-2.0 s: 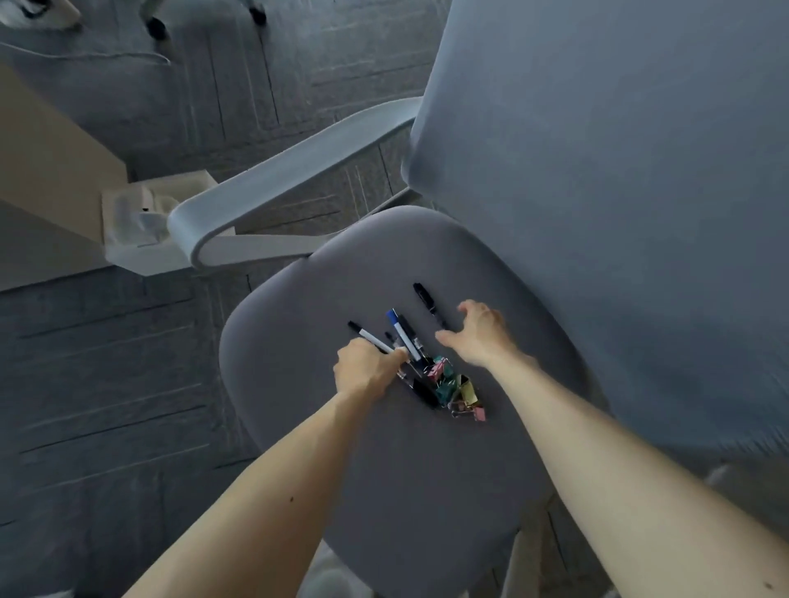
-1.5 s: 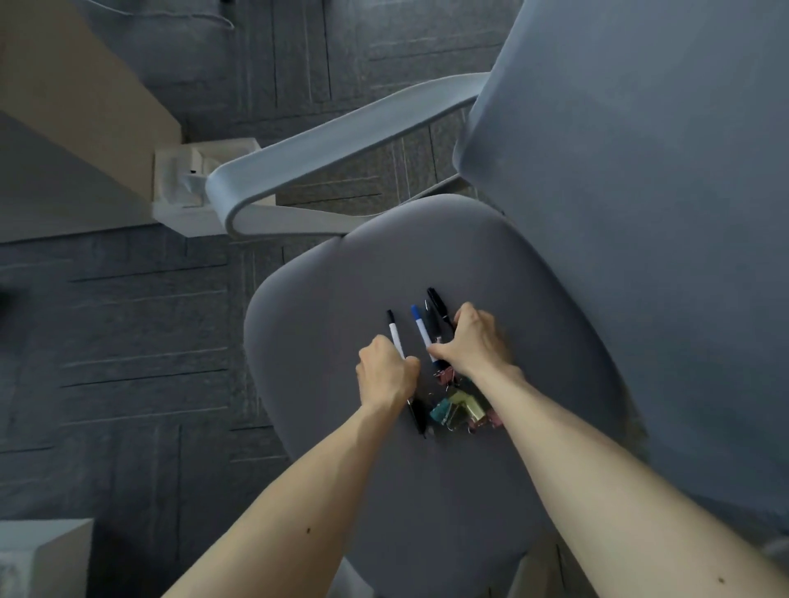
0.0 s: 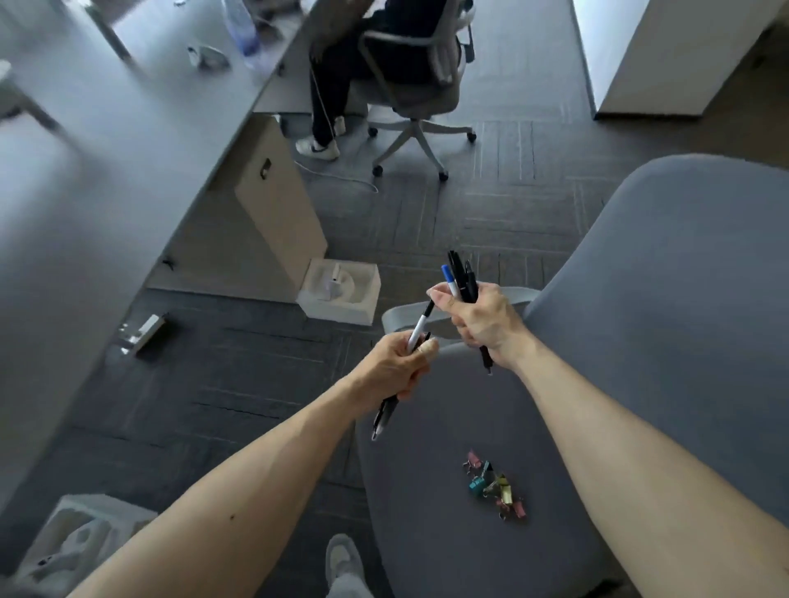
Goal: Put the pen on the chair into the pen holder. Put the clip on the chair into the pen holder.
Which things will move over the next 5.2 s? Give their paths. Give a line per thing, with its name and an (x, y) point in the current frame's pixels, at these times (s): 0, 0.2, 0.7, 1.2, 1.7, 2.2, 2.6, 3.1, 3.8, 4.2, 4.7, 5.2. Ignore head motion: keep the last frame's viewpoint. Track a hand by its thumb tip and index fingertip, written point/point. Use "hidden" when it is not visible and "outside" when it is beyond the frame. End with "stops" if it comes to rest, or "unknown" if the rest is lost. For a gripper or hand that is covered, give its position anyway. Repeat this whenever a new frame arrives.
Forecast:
black and white pens: (402, 370) (311, 341) outside outside outside outside outside outside outside hidden hidden hidden
black and blue-capped pens: (467, 302) (374, 246) outside outside outside outside outside outside outside hidden hidden hidden
left hand: (436, 341)/(424, 360) (354, 294)/(337, 314) outside outside outside outside outside outside outside outside (376, 426)/(376, 419) (453, 492)/(478, 448)
right hand: (433, 293)/(433, 299) (330, 254)/(340, 264) outside outside outside outside outside outside outside (0, 267)/(11, 278) (522, 528)/(509, 530) (503, 531)/(512, 520)

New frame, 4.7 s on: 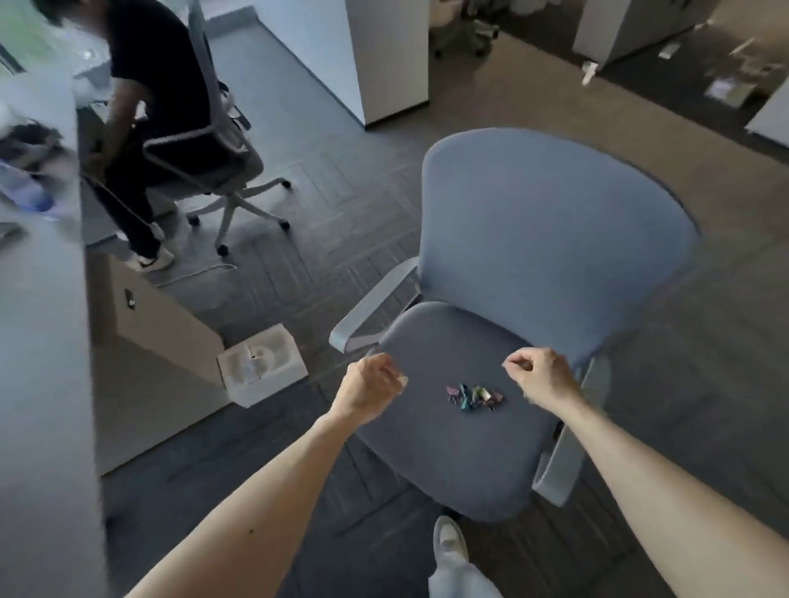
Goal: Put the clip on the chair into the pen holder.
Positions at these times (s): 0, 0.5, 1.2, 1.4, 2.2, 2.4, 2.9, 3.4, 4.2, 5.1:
teal and yellow binder clips: (464, 397) (464, 397) (465, 396) (462, 391) (455, 375) (457, 376) (458, 378) (468, 389) (460, 395) (448, 364)
pink and yellow binder clips: (488, 397) (488, 397) (488, 396) (490, 394) (508, 400) (507, 399) (504, 398) (501, 402) (481, 393) (471, 371)
left hand: (402, 380)/(398, 378) (464, 412)/(457, 378) (464, 401)/(466, 388) (461, 395)/(462, 385) (461, 380)/(463, 374) (460, 380)/(464, 375) (468, 378)/(460, 375) (467, 388)/(474, 383) (455, 394)/(458, 388) (455, 368)/(455, 365)
right hand: (507, 369)/(502, 374) (504, 409)/(504, 401) (483, 403)/(491, 396) (485, 399)/(493, 396) (506, 404)/(505, 397) (507, 404)/(505, 398) (506, 388)/(508, 393) (502, 398)/(495, 399) (485, 396)/(490, 408) (472, 369)/(472, 384)

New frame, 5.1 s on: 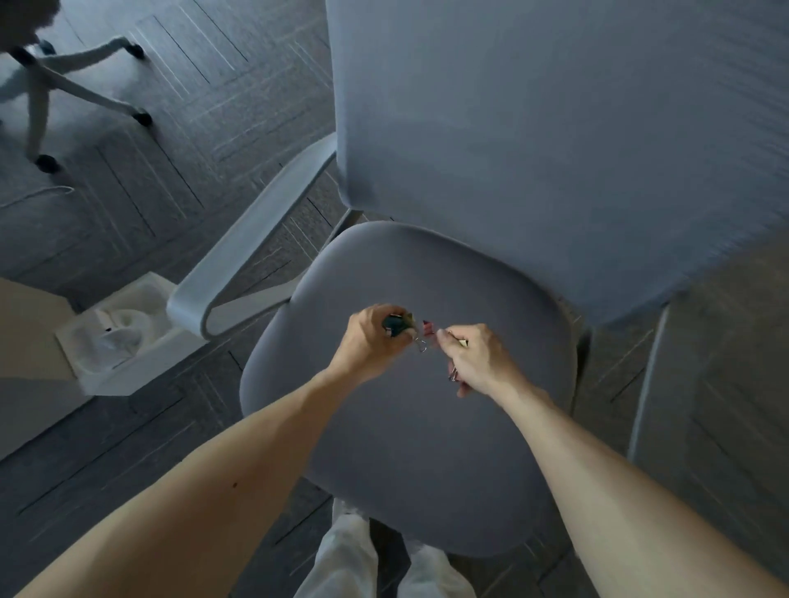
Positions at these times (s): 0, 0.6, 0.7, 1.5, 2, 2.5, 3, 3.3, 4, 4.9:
teal and yellow binder clips: (397, 324) outside hidden hidden hidden hidden hidden hidden hidden hidden
pink and yellow binder clips: (441, 339) outside hidden hidden hidden hidden hidden hidden hidden hidden
left hand: (410, 332)/(410, 325) outside unknown
right hand: (441, 332)/(443, 359) outside unknown

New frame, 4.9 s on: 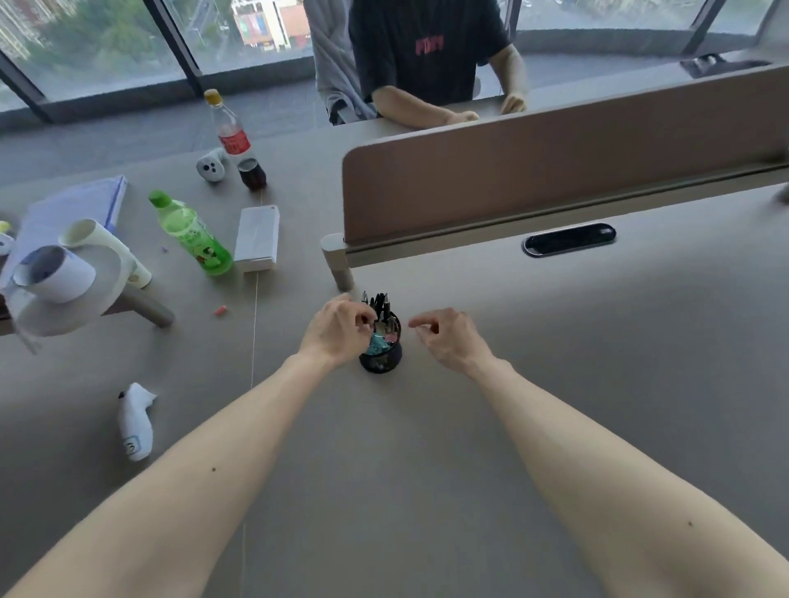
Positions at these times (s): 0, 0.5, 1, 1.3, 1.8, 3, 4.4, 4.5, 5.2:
small wire paper clips: hidden hidden hidden outside outside hidden (367, 323) (372, 322) hidden
left hand: (361, 326)/(376, 321) outside unknown
right hand: (420, 327)/(407, 326) outside unknown

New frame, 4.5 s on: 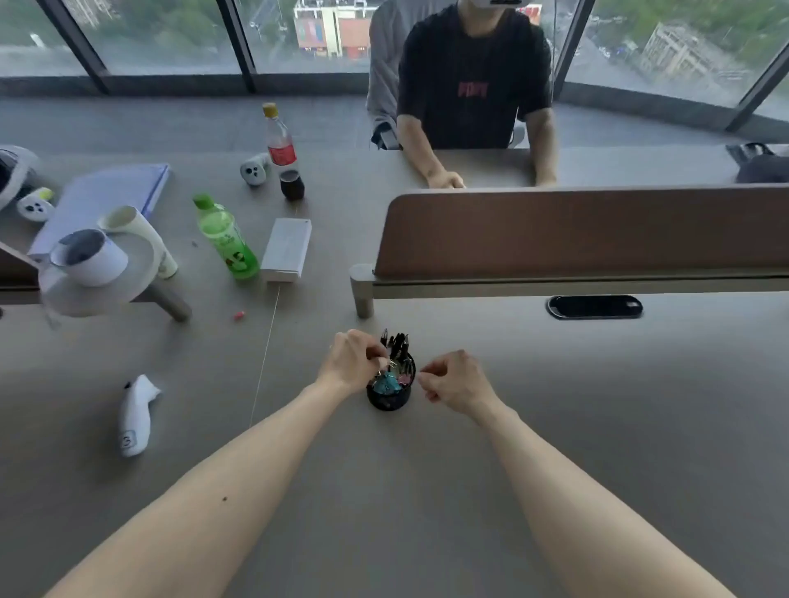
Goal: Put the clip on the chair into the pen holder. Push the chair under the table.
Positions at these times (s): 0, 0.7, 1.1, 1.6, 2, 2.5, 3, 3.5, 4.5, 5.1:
black mesh pen holder: (390, 383) (387, 380) (393, 355) stops
left hand: (381, 361)/(386, 360) (350, 370)/(361, 369) (368, 347)/(368, 344) (459, 330)/(456, 334) outside unknown
right hand: (423, 377)/(423, 390) (411, 381)/(412, 377) (417, 352)/(418, 346) (500, 349)/(494, 354) outside unknown

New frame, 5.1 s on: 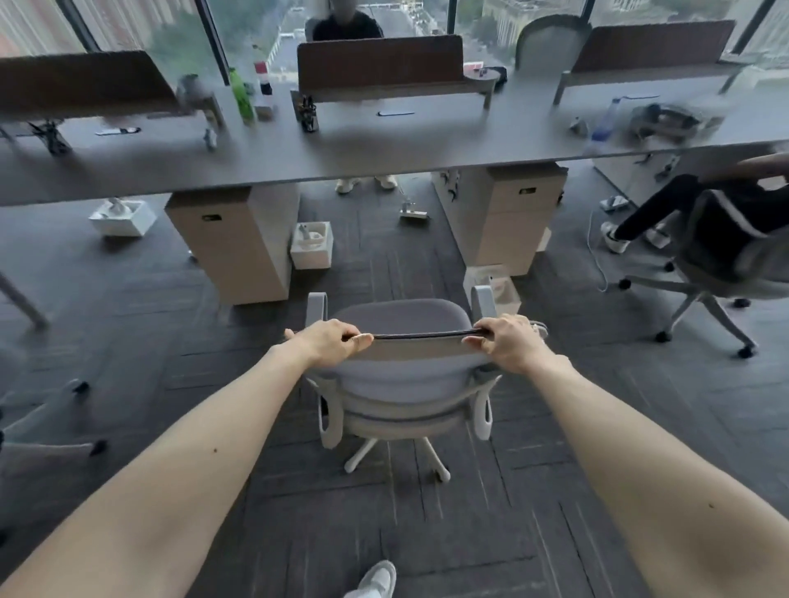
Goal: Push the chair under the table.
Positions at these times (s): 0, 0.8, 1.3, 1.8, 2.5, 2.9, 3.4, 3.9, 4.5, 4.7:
gray office chair: (402, 376) (392, 249) (382, 175) (376, 139) (372, 138) (350, 149) hidden hidden hidden hidden
left hand: (374, 333)/(367, 344) (366, 220)/(357, 235) (360, 155)/(353, 169) (355, 121)/(350, 137) (350, 123)/(343, 132) (213, 129)/(207, 136) outside outside outside outside
right hand: (461, 338)/(472, 337) (434, 226)/(442, 231) (412, 165)/(421, 170) (401, 131)/(410, 138) (390, 125)/(396, 135) (261, 114)/(265, 122) outside outside outside outside

